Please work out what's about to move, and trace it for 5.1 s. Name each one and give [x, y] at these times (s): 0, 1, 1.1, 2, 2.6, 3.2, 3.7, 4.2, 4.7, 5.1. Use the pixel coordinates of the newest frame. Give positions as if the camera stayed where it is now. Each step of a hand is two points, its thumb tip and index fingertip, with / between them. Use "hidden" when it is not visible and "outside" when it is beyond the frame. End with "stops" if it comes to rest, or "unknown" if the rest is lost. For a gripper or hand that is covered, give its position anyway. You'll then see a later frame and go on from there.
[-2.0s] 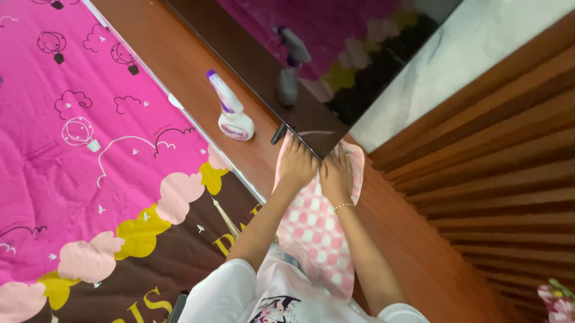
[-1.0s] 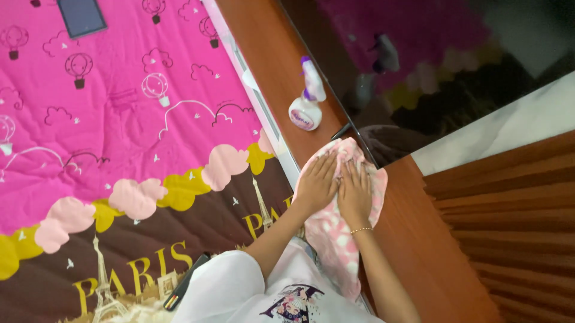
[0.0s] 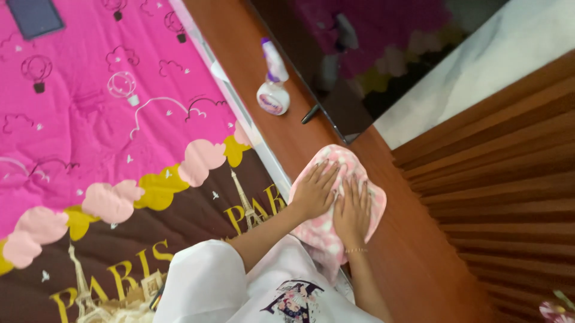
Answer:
pink and white checkered cloth: [335, 205] [361, 212] [365, 211] [380, 214] [378, 219] [378, 230] [382, 228] [383, 237] [384, 239] [397, 230]
left hand: [335, 192]/[338, 169] [367, 200]/[370, 176] [374, 197]/[378, 174] [393, 196]/[401, 176] [396, 193]/[405, 175] [389, 216]/[398, 196] [407, 203]/[415, 184] [401, 218]/[410, 201] [410, 215]/[420, 200] [423, 208]/[431, 192]
right hand: [339, 197]/[346, 179] [374, 199]/[380, 186] [380, 196]/[384, 184] [400, 200]/[410, 187] [403, 192]/[411, 185] [396, 221]/[411, 210] [411, 206]/[425, 198] [403, 225]/[420, 216] [412, 218]/[429, 211] [424, 213]/[439, 206]

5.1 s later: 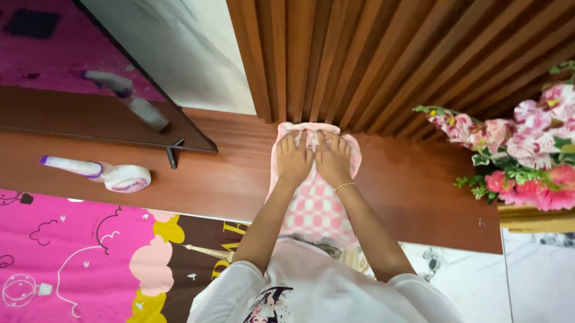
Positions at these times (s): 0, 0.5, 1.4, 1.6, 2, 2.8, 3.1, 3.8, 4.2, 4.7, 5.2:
pink and white checkered cloth: [314, 181] [318, 199] [323, 199] [327, 194] [328, 186] [334, 196] [338, 187] [345, 200] [350, 191] [354, 188] [369, 213]
left hand: [311, 148]/[304, 132] [318, 177]/[315, 159] [323, 177]/[321, 158] [331, 170]/[330, 152] [332, 151]/[325, 136] [340, 172]/[339, 155] [344, 153]/[340, 138] [349, 178]/[348, 162] [358, 161]/[356, 145] [360, 159]/[358, 142] [369, 210]/[373, 189]
right hand: [316, 150]/[320, 134] [323, 178]/[330, 158] [327, 183]/[335, 164] [333, 175]/[341, 156] [333, 151]/[341, 136] [343, 173]/[351, 158] [348, 151]/[354, 137] [355, 178]/[362, 163] [362, 162]/[370, 148] [366, 159]/[374, 144] [377, 211]/[386, 196]

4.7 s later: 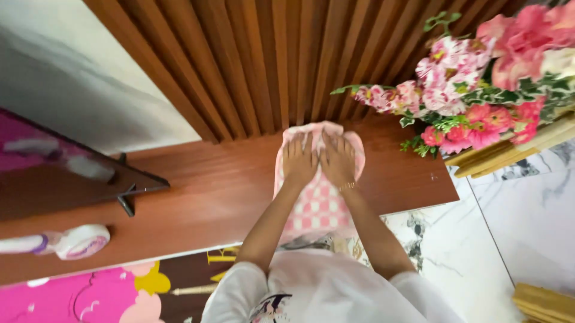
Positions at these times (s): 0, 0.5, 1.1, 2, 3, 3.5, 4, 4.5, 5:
pink and white checkered cloth: [318, 181] [339, 202] [352, 193] [367, 180] [376, 168] [382, 167] [397, 174] [413, 174] [366, 202]
left hand: [315, 151]/[309, 134] [338, 199]/[337, 176] [342, 198]/[339, 173] [365, 173]/[359, 148] [388, 130]/[390, 113] [397, 125]/[400, 111] [390, 175]/[395, 153] [415, 162]/[424, 141] [359, 220]/[362, 194]
right hand: [321, 150]/[324, 132] [346, 198]/[350, 181] [362, 186]/[370, 167] [376, 164]/[387, 147] [400, 126]/[406, 132] [408, 124]/[411, 122] [407, 167]/[425, 155] [431, 156]/[458, 148] [369, 205]/[389, 190]

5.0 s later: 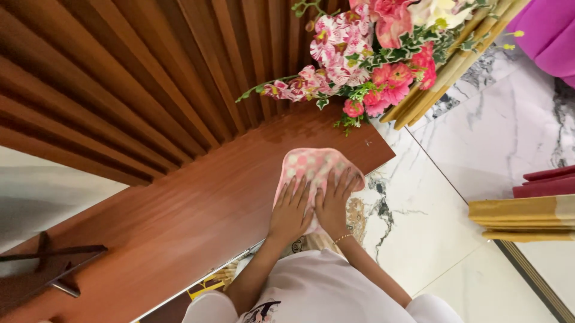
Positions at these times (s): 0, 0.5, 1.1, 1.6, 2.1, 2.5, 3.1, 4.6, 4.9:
pink and white checkered cloth: [314, 188] [347, 172] [308, 191] [227, 227] [168, 268] [130, 293] [106, 319] [102, 309] [116, 310]
left hand: [312, 209]/[307, 182] [342, 197]/[345, 166] [295, 213]/[300, 189] [226, 263]/[208, 229] [155, 294]/[140, 270] [117, 320]/[91, 300] outside outside/[58, 307] [120, 308]/[50, 292]
right hand: [319, 190]/[332, 170] [359, 167]/[372, 150] [311, 212]/[320, 179] [244, 253]/[229, 214] [190, 291]/[164, 257] [148, 318]/[118, 284] outside/[83, 311] [93, 308]/[67, 294] [81, 302]/[63, 285]

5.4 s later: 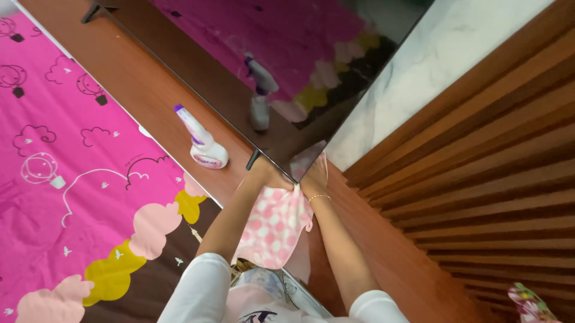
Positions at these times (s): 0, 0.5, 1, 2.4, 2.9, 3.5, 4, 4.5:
pink and white checkered cloth: [280, 208] [301, 207] [306, 210] [323, 209] [328, 213] [338, 222] [338, 214] [344, 228]
left hand: [291, 188]/[293, 155] [305, 215]/[300, 170] [312, 214]/[299, 173] [330, 193]/[327, 166] [335, 195]/[339, 170] [342, 210]/[354, 191] [353, 191]/[361, 175] [346, 217]/[354, 199]
right hand: [296, 161]/[301, 153] [313, 202]/[332, 187] [315, 197]/[332, 183] [334, 196]/[353, 182] [341, 198]/[360, 183] [356, 206]/[368, 195] [362, 184]/[373, 176] [355, 218]/[373, 208]

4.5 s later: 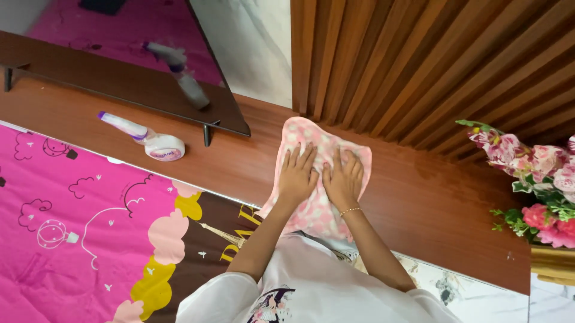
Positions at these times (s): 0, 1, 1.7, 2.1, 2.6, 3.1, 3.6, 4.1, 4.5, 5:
pink and white checkered cloth: [319, 179] [320, 181] [331, 173] [339, 191] [341, 192] [346, 190] [354, 213] [356, 192] [359, 190] [359, 212]
left hand: [314, 169]/[314, 148] [322, 154]/[322, 133] [333, 147]/[333, 127] [332, 183]/[336, 160] [344, 168]/[343, 146] [349, 162]/[350, 140] [345, 220]/[354, 195] [360, 174]/[366, 154] [366, 162]/[372, 142] [352, 208]/[363, 187]
right hand: [325, 165]/[337, 146] [329, 151]/[337, 134] [339, 140]/[349, 121] [348, 182]/[356, 162] [351, 164]/[368, 148] [358, 159]/[375, 143] [362, 220]/[383, 201] [368, 171]/[385, 155] [376, 157]/[392, 143] [375, 213]/[390, 196]

